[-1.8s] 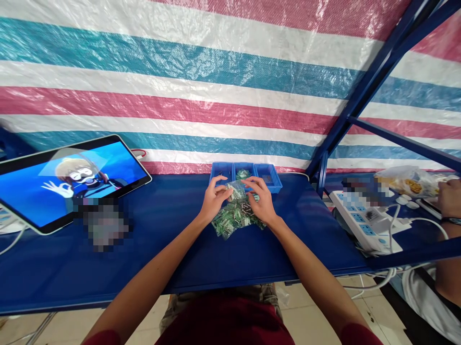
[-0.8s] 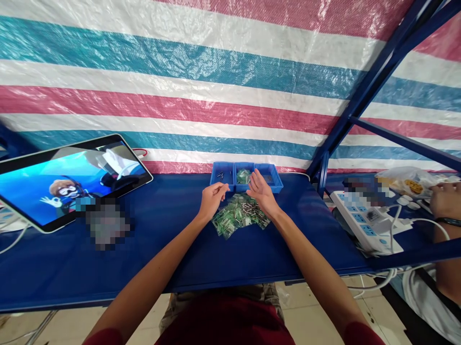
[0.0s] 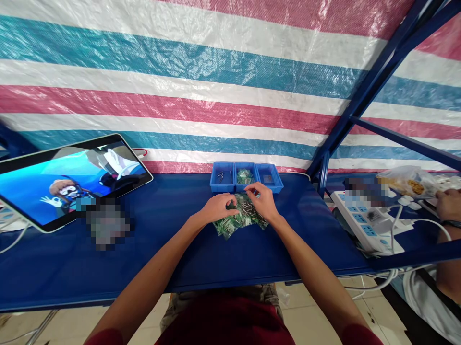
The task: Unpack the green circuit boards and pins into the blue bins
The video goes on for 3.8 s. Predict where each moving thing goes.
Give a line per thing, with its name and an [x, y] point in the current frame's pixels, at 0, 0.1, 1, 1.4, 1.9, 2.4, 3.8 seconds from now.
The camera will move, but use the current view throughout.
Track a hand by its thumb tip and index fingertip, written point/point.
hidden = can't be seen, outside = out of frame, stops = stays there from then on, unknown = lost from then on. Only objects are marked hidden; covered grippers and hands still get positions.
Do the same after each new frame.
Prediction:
left hand: [238, 212]/[234, 208] [238, 212]/[234, 208] [235, 191]/[231, 193] [237, 194]/[236, 195] [234, 191]/[232, 198] [235, 192]/[234, 193] [233, 188]/[230, 191]

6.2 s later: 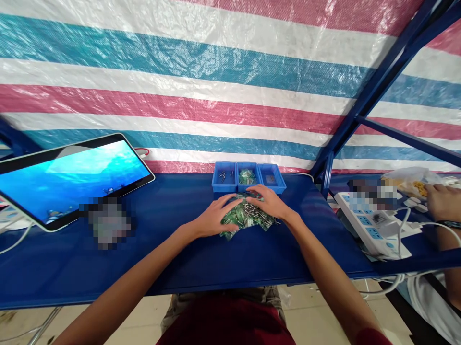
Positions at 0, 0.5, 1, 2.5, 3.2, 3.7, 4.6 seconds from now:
pile of bagged green circuit boards and pins: [246, 216] [242, 216] [242, 213] [241, 212] [236, 212] [234, 212] [239, 213]
small green circuit board packet: hidden hidden hidden hidden hidden [227, 195] [241, 191]
right hand: [246, 198]/[244, 191] [247, 237]/[243, 202] [246, 228]/[248, 198] [248, 218]/[248, 196] [251, 218]/[248, 197] [246, 228]/[239, 206] [245, 190]/[247, 191]

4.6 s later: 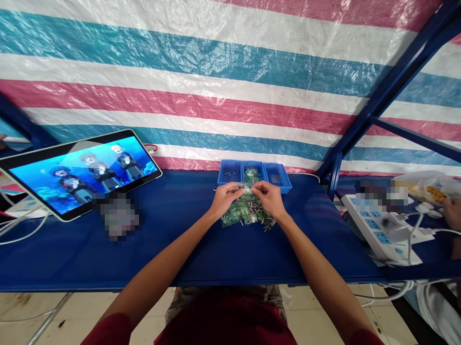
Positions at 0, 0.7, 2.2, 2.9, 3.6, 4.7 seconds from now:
left hand: [245, 190]/[243, 188] [243, 189]/[244, 191] [245, 192]/[241, 197] [240, 187]/[242, 192] stops

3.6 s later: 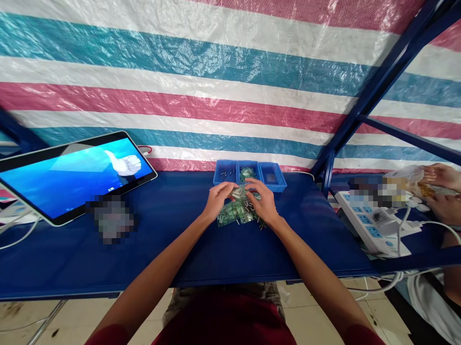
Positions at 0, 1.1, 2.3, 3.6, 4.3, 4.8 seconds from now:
small green circuit board packet: [240, 191] [243, 189] [242, 190] [242, 189] [247, 174] hidden
left hand: [234, 185]/[238, 189] [239, 190]/[237, 190] [239, 190]/[237, 191] [235, 186]/[235, 188] [236, 208]/[236, 199] [240, 204]/[237, 201]
right hand: [248, 192]/[244, 191] [252, 189]/[246, 184] [250, 190]/[247, 184] [249, 189]/[250, 192] [245, 207]/[244, 196] [244, 207]/[244, 197]

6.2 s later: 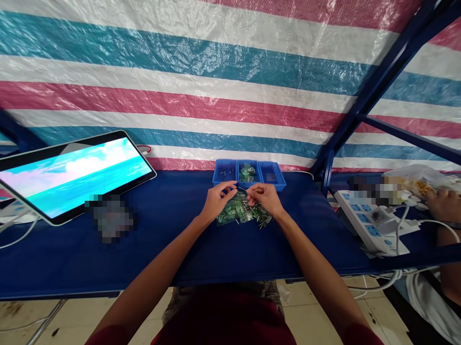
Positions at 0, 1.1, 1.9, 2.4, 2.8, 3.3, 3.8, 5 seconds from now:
left hand: [236, 190]/[237, 184] [236, 190]/[237, 193] [237, 188]/[237, 191] [235, 191]/[236, 193] [234, 192]/[236, 194] [236, 193]/[236, 193] [235, 189]/[234, 200] [237, 189]/[237, 194]

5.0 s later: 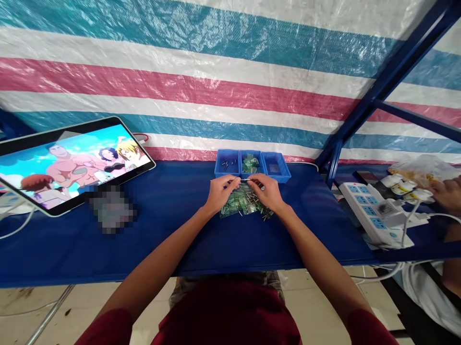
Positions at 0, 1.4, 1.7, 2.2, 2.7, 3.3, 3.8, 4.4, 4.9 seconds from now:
left hand: [240, 181]/[240, 186] [242, 182]/[241, 183] [243, 184]/[242, 181] [240, 182]/[238, 192] [241, 185]/[238, 194] [238, 181]/[231, 199] [238, 181]/[236, 187] [237, 181]/[233, 194] [239, 184]/[237, 191]
right hand: [249, 182]/[246, 182] [247, 186]/[245, 186] [246, 186]/[245, 188] [246, 187]/[245, 190] [248, 184]/[250, 195] [247, 186]/[245, 190] [249, 185]/[247, 191] [247, 186]/[246, 189] [250, 183]/[248, 186]

